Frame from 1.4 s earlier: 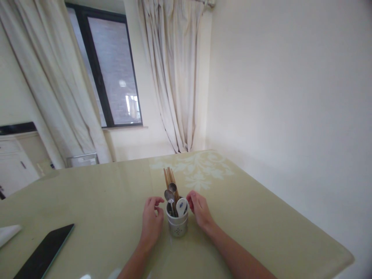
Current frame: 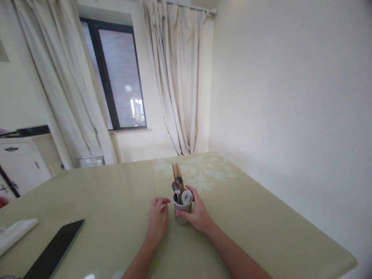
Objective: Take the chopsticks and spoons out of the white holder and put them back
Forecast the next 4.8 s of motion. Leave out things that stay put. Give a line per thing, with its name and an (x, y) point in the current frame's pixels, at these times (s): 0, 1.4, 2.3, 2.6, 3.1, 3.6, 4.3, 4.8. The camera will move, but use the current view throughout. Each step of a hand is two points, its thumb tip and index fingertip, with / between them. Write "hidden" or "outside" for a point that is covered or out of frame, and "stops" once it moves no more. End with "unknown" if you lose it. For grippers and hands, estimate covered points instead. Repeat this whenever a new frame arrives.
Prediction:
white utensil holder: (183, 211) (210, 188) (210, 188) (211, 189) (190, 204) (178, 215) (173, 221) (170, 225)
bunch of wooden chopsticks: (175, 173) (175, 173) (175, 173) (175, 173) (175, 173) (175, 173) (175, 173) (165, 181)
left hand: (168, 205)/(170, 203) (175, 208)/(178, 208) (179, 204)/(181, 206) (174, 200)/(174, 205) (173, 200)/(175, 197) (169, 197)/(174, 200) (161, 191)/(167, 196) (168, 173)/(170, 173)
right hand: (177, 214)/(185, 188) (195, 198)/(190, 188) (212, 181)/(214, 177) (208, 183)/(215, 176) (183, 207)/(189, 190) (171, 226)/(177, 197) (166, 231)/(173, 205) (162, 240)/(170, 209)

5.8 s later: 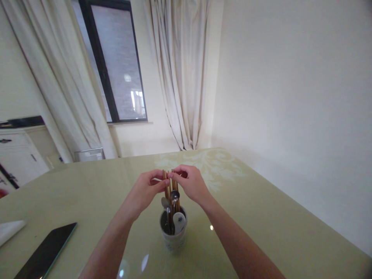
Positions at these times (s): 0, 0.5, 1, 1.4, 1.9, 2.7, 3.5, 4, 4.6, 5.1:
bunch of wooden chopsticks: (167, 193) (165, 193) (119, 173) (139, 221) (145, 232) (143, 234) (143, 234) (142, 229) (141, 223) (142, 220)
bunch of wooden chopsticks: (175, 188) (176, 190) (176, 192) (176, 194) (190, 180) hidden (132, 217) (133, 231) (136, 227) (137, 224)
left hand: (174, 181)/(171, 181) (170, 177)/(169, 176) (99, 153)/(100, 151) (153, 183)/(149, 187) (157, 192)/(157, 191) (175, 182)/(173, 197) (142, 203)/(139, 207) (152, 203)/(145, 204) (151, 205)/(148, 198) (148, 206)/(147, 198)
right hand: (168, 173)/(170, 178) (170, 175)/(173, 180) (171, 177)/(173, 182) (171, 180)/(174, 187) (199, 153)/(199, 157) (178, 162)/(180, 146) (166, 179)/(169, 173) (165, 182)/(168, 177) (166, 183)/(169, 178) (166, 188)/(170, 189)

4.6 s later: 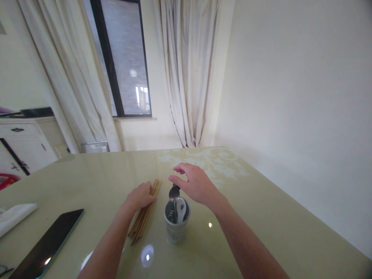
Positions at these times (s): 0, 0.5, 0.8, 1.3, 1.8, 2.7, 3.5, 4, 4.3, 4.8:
white ceramic spoon: (181, 208) (181, 208) (181, 208) (181, 208) (181, 208) (181, 208) (181, 211) (182, 183) (168, 167) (138, 188)
metal spoon: (174, 198) (174, 198) (174, 198) (175, 198) (139, 194) hidden (131, 206) stops
metal spoon: (178, 188) (178, 188) (178, 188) (178, 193) (179, 191) (172, 178) (135, 199) (134, 202) (133, 204) (132, 207)
left hand: (154, 197)/(151, 191) (151, 199)/(150, 191) (158, 188)/(154, 185) (174, 188)/(170, 191) (147, 179)/(143, 184) (182, 168)/(180, 165) (136, 191)/(136, 192) (162, 167)/(164, 171) (169, 170)/(168, 173) (135, 187)/(135, 190)
right hand: (170, 177)/(173, 172) (170, 182)/(174, 182) (173, 190)/(171, 182) (180, 184)/(175, 182) (180, 180)/(178, 183) (184, 154)/(181, 155) (182, 202)/(181, 199) (186, 170)/(185, 173) (178, 167)/(179, 162) (174, 174)/(177, 171)

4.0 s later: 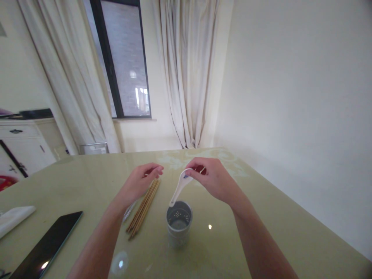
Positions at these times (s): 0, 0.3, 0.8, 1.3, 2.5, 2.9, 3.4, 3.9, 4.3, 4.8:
white utensil holder: (179, 227) (179, 227) (179, 227) (179, 227) (179, 227) (179, 227) (165, 207) (189, 220) stops
white ceramic spoon: (182, 184) (168, 169) (138, 190) (122, 208) (122, 208) (122, 208) (122, 208) (128, 199) (141, 191) (153, 196)
bunch of wooden chopsticks: (145, 208) (145, 208) (145, 208) (145, 208) (145, 208) (145, 208) (145, 208) (151, 196) (150, 197) (162, 203)
left hand: (162, 168)/(164, 172) (169, 171)/(168, 174) (134, 188)/(134, 191) (144, 180)/(145, 180) (189, 235)/(198, 215) (177, 220)/(182, 204) (169, 209)/(152, 187) (152, 201)/(146, 186) (146, 203)/(141, 190) (156, 210)/(154, 194)
right hand: (186, 171)/(184, 174) (177, 168)/(179, 163) (174, 175)/(177, 173) (177, 231)/(180, 182) (170, 231)/(166, 225) (169, 232)/(171, 231) (174, 218)/(181, 191) (181, 233)/(183, 196) (181, 236)/(181, 197) (184, 240)/(180, 206)

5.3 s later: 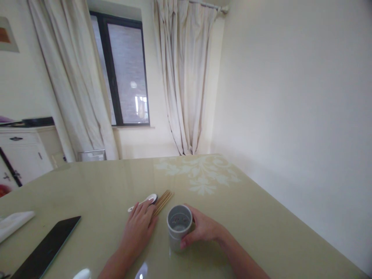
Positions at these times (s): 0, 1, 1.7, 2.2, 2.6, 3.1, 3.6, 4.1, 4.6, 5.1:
wooden chopstick: hidden (177, 204) (187, 204) (182, 206) (178, 206) stops
wooden chopstick: hidden hidden hidden (167, 205) (171, 204) (186, 197) (194, 200) (176, 206) stops
wooden chopstick: hidden hidden hidden hidden hidden hidden hidden (162, 209) (181, 202) (205, 193)
left hand: (153, 215)/(157, 209) (166, 214)/(171, 215) (155, 215)/(156, 218) (161, 211)/(163, 213) (165, 214)/(170, 209) (165, 212)/(171, 208) (153, 213)/(153, 216) (158, 213)/(159, 218) (169, 215)/(172, 218) (154, 213)/(155, 216)
right hand: (183, 253)/(174, 216) (180, 201)/(177, 203) (191, 195)/(183, 194) (183, 201)/(176, 201) (184, 199)/(179, 205) (190, 192)/(188, 197) (202, 187)/(200, 190) (185, 198)/(181, 202) (180, 200)/(181, 206) (215, 181)/(213, 180)

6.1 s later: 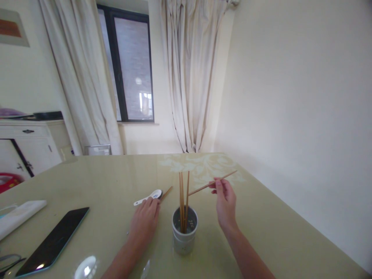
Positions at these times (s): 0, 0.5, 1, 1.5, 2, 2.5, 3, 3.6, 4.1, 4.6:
metal spoon: (146, 212) (146, 212) (146, 212) (146, 212) (146, 212) (146, 212) (157, 199) (171, 199) (197, 191) (204, 199)
wooden chopstick: (213, 183) (194, 199) (189, 202) (189, 202) (189, 202) (189, 202) (189, 202) hidden hidden hidden
dark wooden chopstick: hidden (158, 202) (179, 204) (223, 183) (194, 200) (194, 200) (194, 200) hidden hidden hidden
wooden chopstick: hidden hidden (153, 208) (158, 201) (163, 206) (188, 197) (219, 187) (191, 200) hidden hidden
left hand: (159, 205)/(161, 207) (154, 208)/(155, 211) (172, 210)/(172, 214) (152, 204)/(153, 207) (159, 208)/(158, 213) (173, 210)/(176, 213) (149, 206)/(149, 208) (166, 204)/(168, 207) (168, 206)/(174, 209) (170, 210)/(180, 205)
right hand: (216, 180)/(212, 181) (196, 192)/(192, 192) unknown

